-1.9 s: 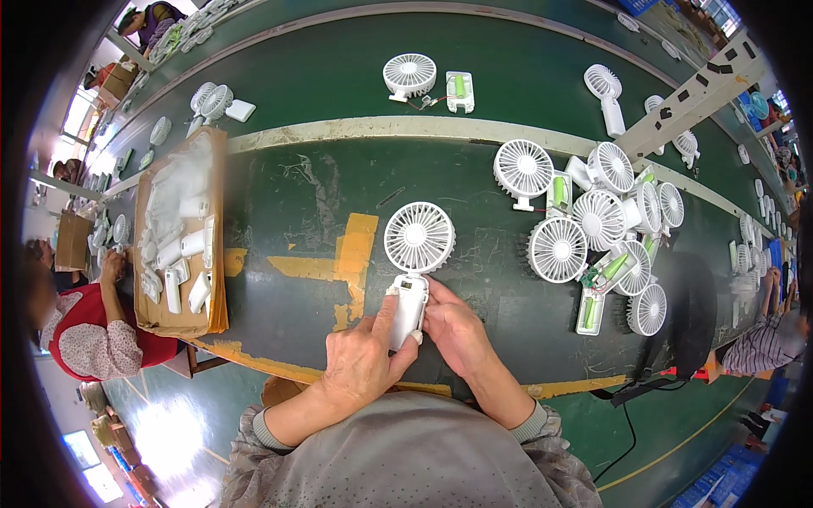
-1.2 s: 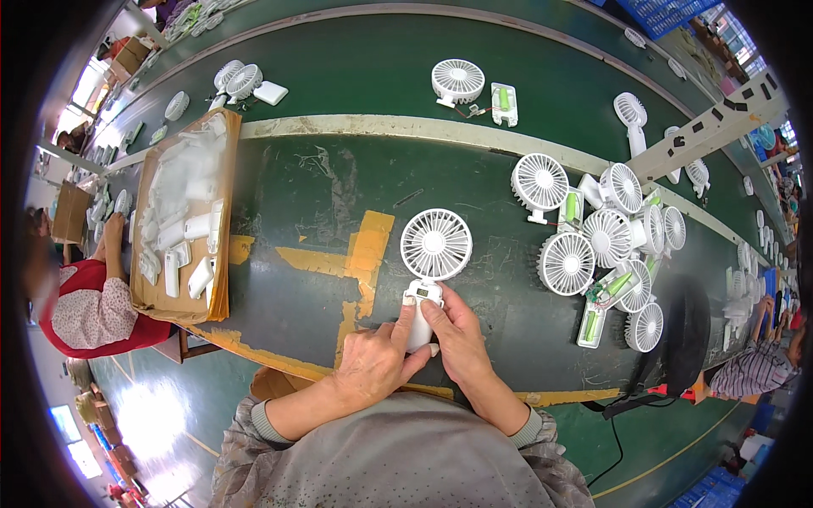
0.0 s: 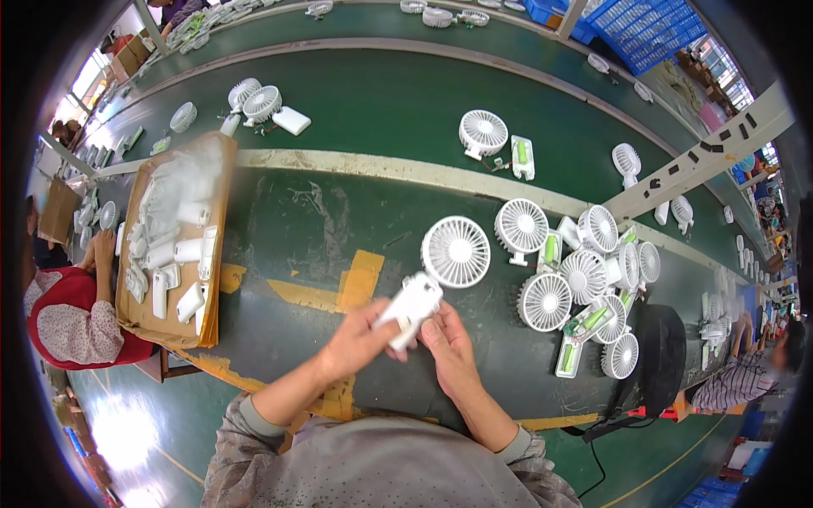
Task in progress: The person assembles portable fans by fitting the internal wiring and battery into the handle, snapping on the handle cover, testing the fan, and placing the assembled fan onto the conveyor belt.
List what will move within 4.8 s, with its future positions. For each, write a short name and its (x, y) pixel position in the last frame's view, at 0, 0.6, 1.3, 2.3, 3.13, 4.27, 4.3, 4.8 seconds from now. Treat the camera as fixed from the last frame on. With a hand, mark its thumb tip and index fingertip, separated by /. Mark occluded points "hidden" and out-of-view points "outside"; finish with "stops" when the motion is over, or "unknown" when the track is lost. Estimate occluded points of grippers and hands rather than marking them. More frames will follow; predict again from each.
white handheld fan: (436, 276) (520, 147) stops
white handheld fan with green battery: (271, 108) (271, 108) (289, 118) (459, 362) (422, 344) (419, 321) stops
left hand: (402, 321)/(409, 322) (362, 133)/(353, 102) (314, 156)/(305, 145) (460, 345)/(463, 299) (409, 328)/(408, 294) (408, 347)/(416, 328) (407, 347)/(415, 329) (396, 341)/(398, 337)
right hand: (429, 322)/(427, 297) (420, 324)/(410, 314) (418, 320)/(405, 312) (406, 379)/(397, 366) (429, 351)/(415, 354) (422, 333)/(410, 334) (423, 331)/(410, 333) (438, 329)/(411, 330)

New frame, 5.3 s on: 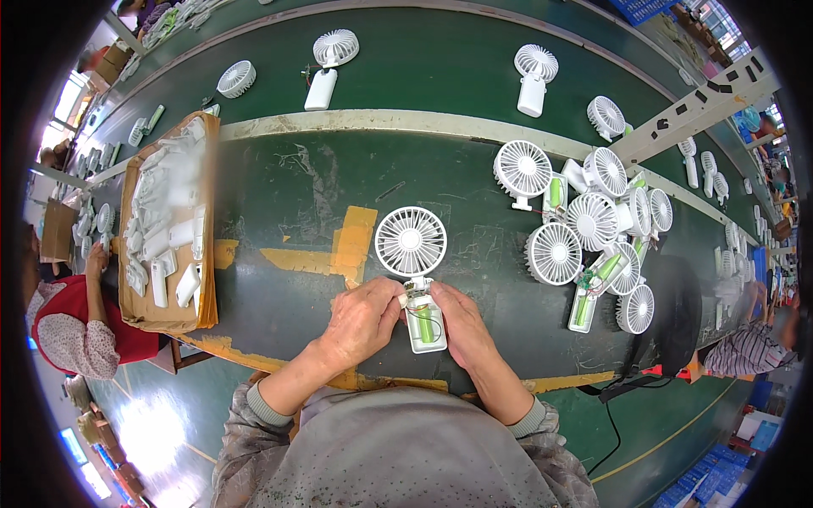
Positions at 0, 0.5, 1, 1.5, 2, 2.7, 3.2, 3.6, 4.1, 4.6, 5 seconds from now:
white handheld fan with green battery: (417, 272) (416, 272) (414, 273) (414, 270) (418, 265) (425, 263) (432, 261) (432, 261) (429, 259) stops
white plastic handle cover: hidden hidden hidden hidden hidden hidden (171, 201) (185, 187) (238, 175) (345, 287) (358, 293)
left hand: (398, 302)/(398, 297) (399, 308)/(407, 291) (400, 322)/(415, 295) (404, 308)/(418, 289) (408, 315)/(410, 300) (401, 306)/(400, 292) (397, 330)/(400, 316) (193, 190)/(192, 168) (237, 185)/(240, 177) (329, 309)/(322, 260) (356, 327)/(334, 294)
right hand: (436, 283)/(413, 287) (434, 287)/(414, 290) (421, 310)/(411, 287) (422, 303)/(415, 281) (420, 278)/(411, 279) (427, 276)/(419, 280) (435, 274)/(426, 274) (434, 272)/(423, 274) (432, 271)/(420, 270) (427, 275)/(416, 275) (425, 276)/(413, 272)

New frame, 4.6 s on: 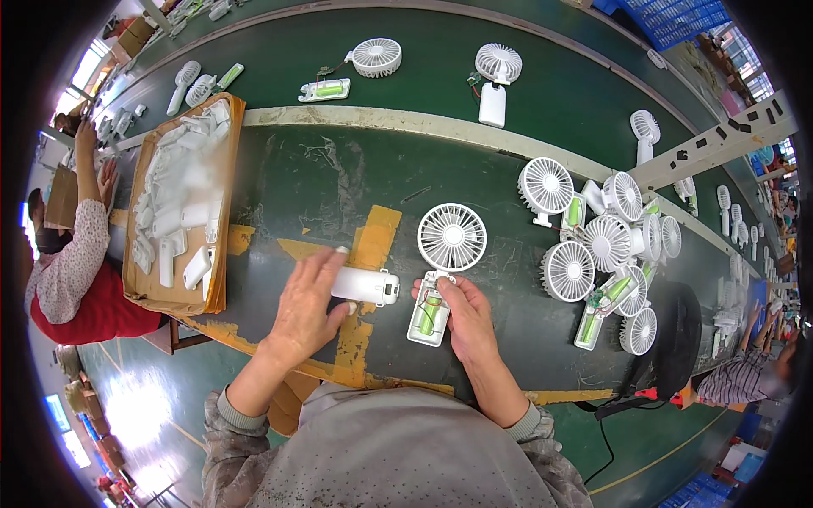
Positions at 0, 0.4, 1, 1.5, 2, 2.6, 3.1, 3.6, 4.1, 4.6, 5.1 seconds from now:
white handheld fan with green battery: (443, 268) (445, 266) (447, 265) (445, 263) (439, 265) (446, 267) (458, 270) (457, 254) (363, 36) (407, 50) (407, 50)
white handheld fan with green battery: (360, 67) (360, 67) (360, 67) (360, 67) (360, 67) (360, 67) (360, 67) (360, 67) (360, 67) (491, 87) (437, 214)
white plastic handle cover: (363, 286) (377, 294) (431, 309) (433, 307) (430, 306) (430, 306) (431, 310) (430, 293) (352, 51) (392, 69) (392, 69)
left hand: (342, 306)/(340, 256) (368, 326)/(348, 291) (418, 343)/(403, 287) (423, 341)/(408, 286) (416, 345)/(408, 292) (427, 334)/(406, 304) (429, 332)/(416, 322) (428, 312)/(423, 310) (355, 86)/(345, 59) (465, 111)/(451, 102) (434, 281)/(429, 269)
right hand: (442, 280)/(432, 279) (441, 281)/(428, 276) (441, 308)/(425, 274) (438, 313)/(424, 272) (432, 318)/(424, 274) (434, 295)/(429, 274) (443, 301)/(436, 274) (442, 282)/(435, 259) (424, 279)/(411, 269) (425, 281)/(414, 270) (490, 279)/(493, 262)

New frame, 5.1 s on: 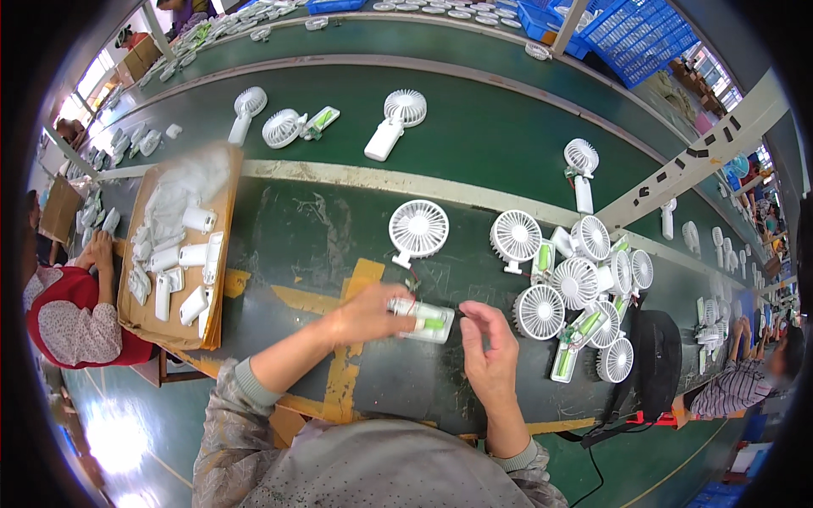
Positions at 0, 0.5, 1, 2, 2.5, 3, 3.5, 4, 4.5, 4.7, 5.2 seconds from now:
white handheld fan with green battery: (419, 267) (391, 315) (366, 315) (388, 324) (399, 327) (400, 332) (410, 321) (411, 322) (414, 319) stops
left hand: (417, 326)/(412, 316) (406, 281)/(387, 236) (359, 293)/(348, 254) (384, 316)/(369, 276) (401, 320)/(387, 287) (403, 323)/(392, 290) (408, 355)/(411, 333) (407, 347)/(407, 338) (406, 338)/(408, 332) (399, 341)/(399, 336) (391, 343)/(393, 338)
right hand: (467, 323)/(469, 308) (391, 385)/(403, 359) (413, 349)/(416, 339) (413, 349)/(405, 356) (405, 373)/(398, 356) (405, 366)/(397, 353) (412, 347)/(405, 341) (410, 342)/(401, 345) (416, 338)/(407, 338) (432, 337)/(412, 330) (432, 330)/(411, 331)

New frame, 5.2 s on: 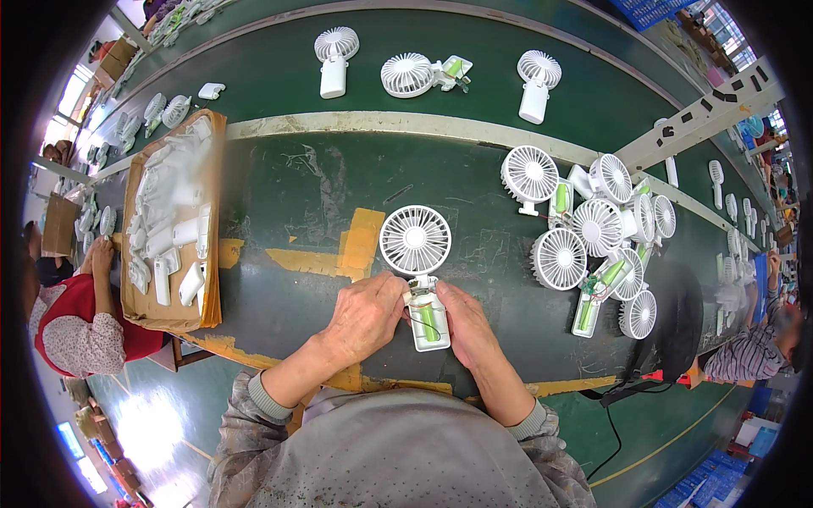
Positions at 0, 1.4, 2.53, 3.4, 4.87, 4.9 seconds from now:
left hand: (398, 299)/(400, 293) (407, 315)/(427, 293) (438, 318)/(438, 312) (415, 329)/(420, 323) (421, 319)/(419, 315) (421, 319)/(419, 315)
right hand: (442, 282)/(420, 285) (429, 303)/(416, 285) (420, 279)/(411, 286) stops

